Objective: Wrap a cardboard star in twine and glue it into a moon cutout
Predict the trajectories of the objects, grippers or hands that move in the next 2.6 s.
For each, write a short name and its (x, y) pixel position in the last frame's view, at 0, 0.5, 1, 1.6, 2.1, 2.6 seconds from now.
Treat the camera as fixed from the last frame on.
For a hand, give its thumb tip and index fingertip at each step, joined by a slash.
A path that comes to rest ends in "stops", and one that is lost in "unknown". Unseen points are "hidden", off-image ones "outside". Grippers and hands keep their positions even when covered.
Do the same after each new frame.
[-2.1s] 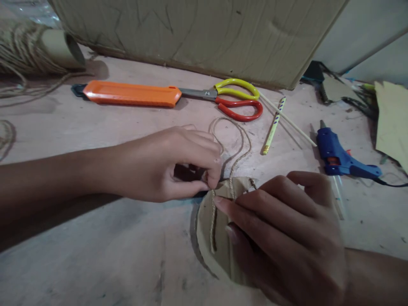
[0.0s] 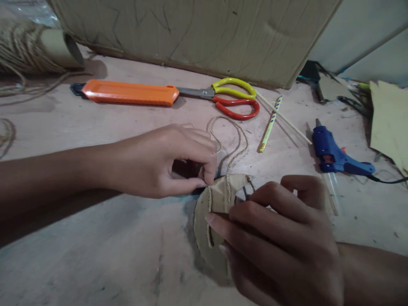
right hand: (231, 232)/(214, 227) (232, 235)/(219, 242) (231, 235)/(220, 249) (210, 261)/(218, 252) (227, 250)/(229, 268) (233, 230)/(225, 240)

